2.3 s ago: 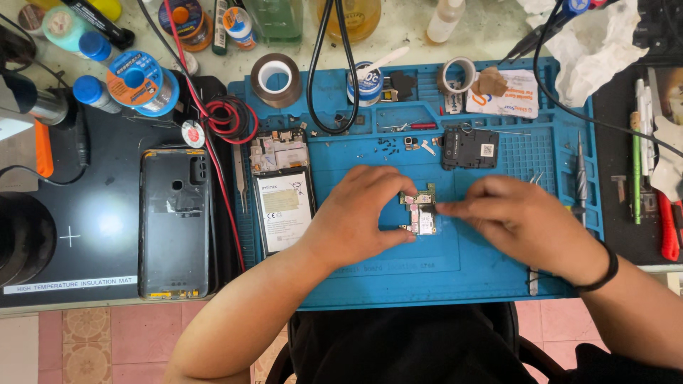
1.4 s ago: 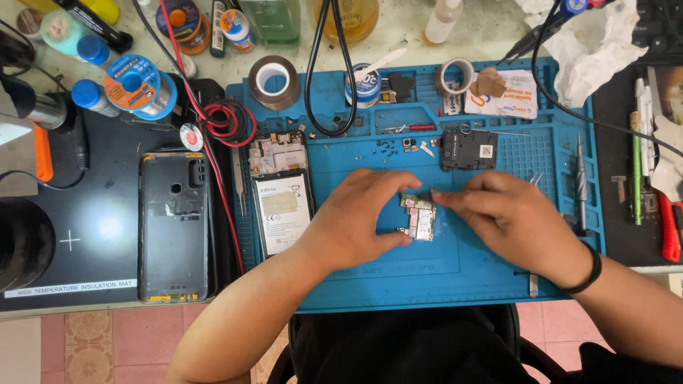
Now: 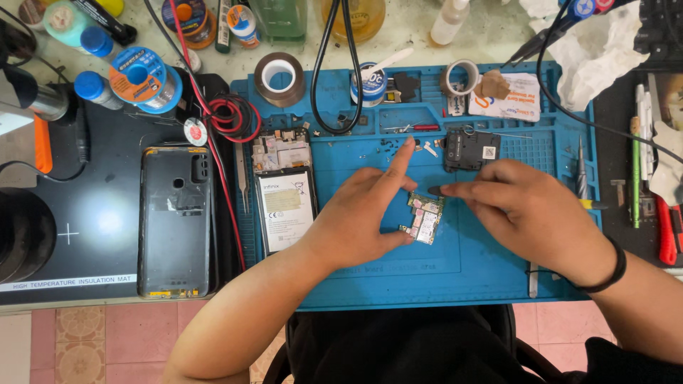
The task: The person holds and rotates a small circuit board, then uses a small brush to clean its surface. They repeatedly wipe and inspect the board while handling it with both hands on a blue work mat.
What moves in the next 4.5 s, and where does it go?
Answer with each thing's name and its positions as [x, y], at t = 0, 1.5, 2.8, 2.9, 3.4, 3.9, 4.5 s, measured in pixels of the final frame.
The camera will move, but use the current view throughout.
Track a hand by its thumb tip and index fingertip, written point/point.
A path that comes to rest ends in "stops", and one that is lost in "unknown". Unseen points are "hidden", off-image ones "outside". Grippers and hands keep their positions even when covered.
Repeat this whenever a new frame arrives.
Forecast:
small green circuit board: [424, 219] [422, 215] [422, 214] [423, 216] [424, 217] [426, 215] [431, 195]
small black and yellow brush: [443, 191] [453, 190] [438, 233] [449, 205] [449, 207] [438, 240] [459, 196]
left hand: [408, 243]/[407, 140] [404, 239]/[414, 149] [407, 240]/[417, 152] [407, 240]/[417, 153] [407, 241]/[420, 152] [415, 246]/[419, 144] [413, 224]/[416, 172]
right hand: [469, 208]/[441, 192] [474, 205]/[456, 186] [469, 238]/[446, 222] [468, 231]/[448, 216] [469, 230]/[454, 209] [438, 246]/[439, 215] [460, 204]/[457, 176]

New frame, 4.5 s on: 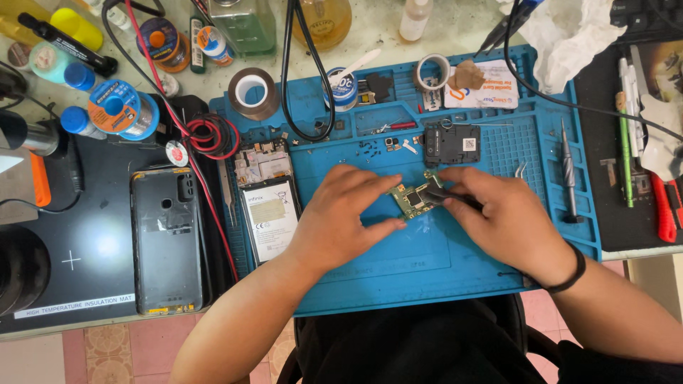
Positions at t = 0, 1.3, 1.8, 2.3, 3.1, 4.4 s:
small green circuit board: [417, 197] [405, 201] [405, 203] [405, 204] [411, 210] [413, 205]
small black and yellow brush: [446, 195] [422, 81] hidden hidden [428, 215] [437, 189]
left hand: [401, 228]/[398, 177] [392, 239]/[391, 186] [395, 242]/[393, 189] [396, 243]/[394, 191] [404, 237]/[392, 208] [402, 231]/[390, 215]
right hand: [448, 204]/[442, 176] [466, 106]/[433, 83] unknown

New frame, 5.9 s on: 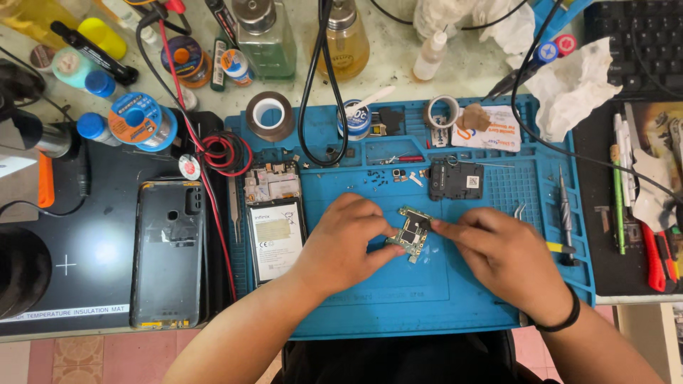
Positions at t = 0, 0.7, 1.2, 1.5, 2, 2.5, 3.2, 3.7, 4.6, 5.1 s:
small black and yellow brush: [431, 224] [428, 227] [474, 143] [364, 1] outside outside [430, 232] [423, 245] [420, 258] [418, 258]
right hand: [457, 239]/[438, 220] [453, 244]/[432, 226] [507, 166]/[488, 141] outside outside [387, 4]/outside [457, 255]/[430, 237] [452, 264]/[427, 248] [451, 267]/[426, 255] [448, 270]/[422, 258]

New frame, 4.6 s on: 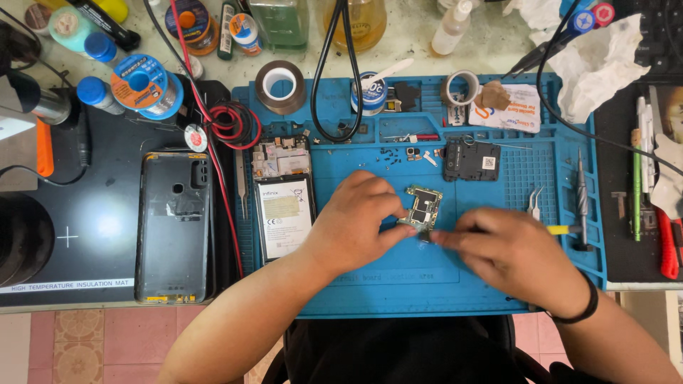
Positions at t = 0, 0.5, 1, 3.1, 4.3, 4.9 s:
small black and yellow brush: [430, 237] [429, 237] [435, 223] outside [419, 195] [446, 180]
left hand: [411, 236]/[397, 221] [412, 236]/[399, 221] [412, 237]/[397, 221] [409, 238]/[398, 220] [418, 246]/[409, 148] [413, 248]/[419, 160]
right hand: [462, 247]/[438, 234] [458, 250]/[433, 237] [461, 247]/[437, 234] [478, 25]/[468, 1] [441, 212]/[417, 200] [466, 195]/[450, 179]

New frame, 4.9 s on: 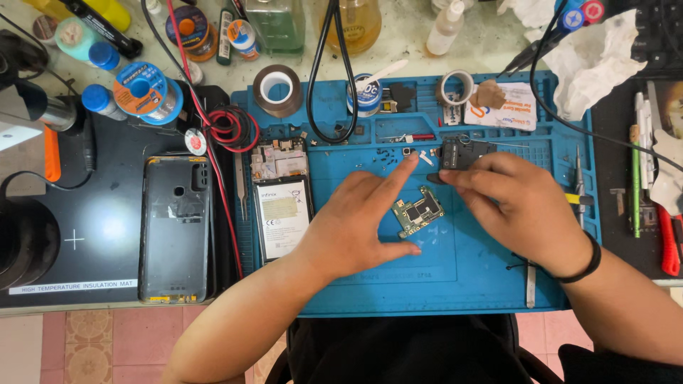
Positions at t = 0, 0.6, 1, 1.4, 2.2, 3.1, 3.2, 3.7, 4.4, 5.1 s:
small green circuit board: [418, 212] [413, 221] [413, 222] [413, 226] [418, 209] [402, 209] [402, 208] [392, 210] [395, 213] [399, 211]
small black and yellow brush: [441, 178] [410, 206] [411, 204] [401, 211] [434, 204] [440, 174] [437, 179] [397, 215] [415, 203] [416, 196]
left hand: [408, 247]/[411, 158] [393, 242]/[394, 142] [394, 243]/[394, 143] [395, 245]/[393, 143] [402, 236]/[390, 134] [364, 195]/[410, 161] [364, 196]/[411, 162] [368, 200]/[406, 172] [361, 200]/[407, 173] [362, 201]/[409, 173]
right hand: [461, 193]/[445, 177] [435, 224]/[410, 211] [435, 222]/[409, 208] [432, 226]/[405, 212] [427, 238]/[429, 200] [454, 189]/[444, 159] [449, 194]/[433, 170] [423, 220]/[404, 205] [430, 215]/[409, 203] [427, 215]/[406, 199]

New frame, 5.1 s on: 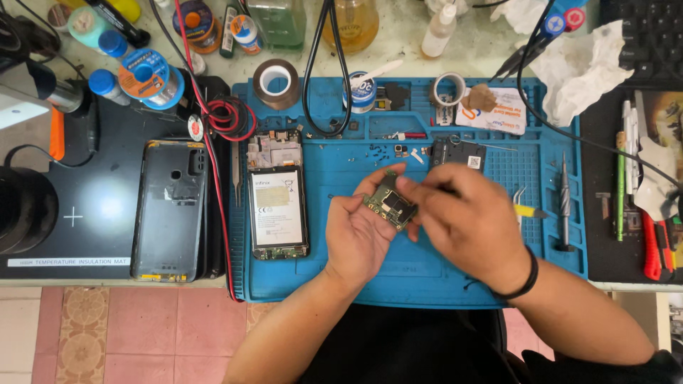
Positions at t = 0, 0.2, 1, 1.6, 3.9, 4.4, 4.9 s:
small black and yellow brush: [407, 187] [398, 200] [407, 195] [413, 194] outside outside outside
left hand: [355, 191]/[402, 167] [356, 192]/[403, 167] [358, 190]/[401, 168] [359, 190]/[404, 171] [382, 179]/[408, 170] stops
right hand: [417, 206]/[396, 189] [418, 214]/[398, 194] [427, 205]/[407, 189] [437, 213]/[412, 198] outside unknown

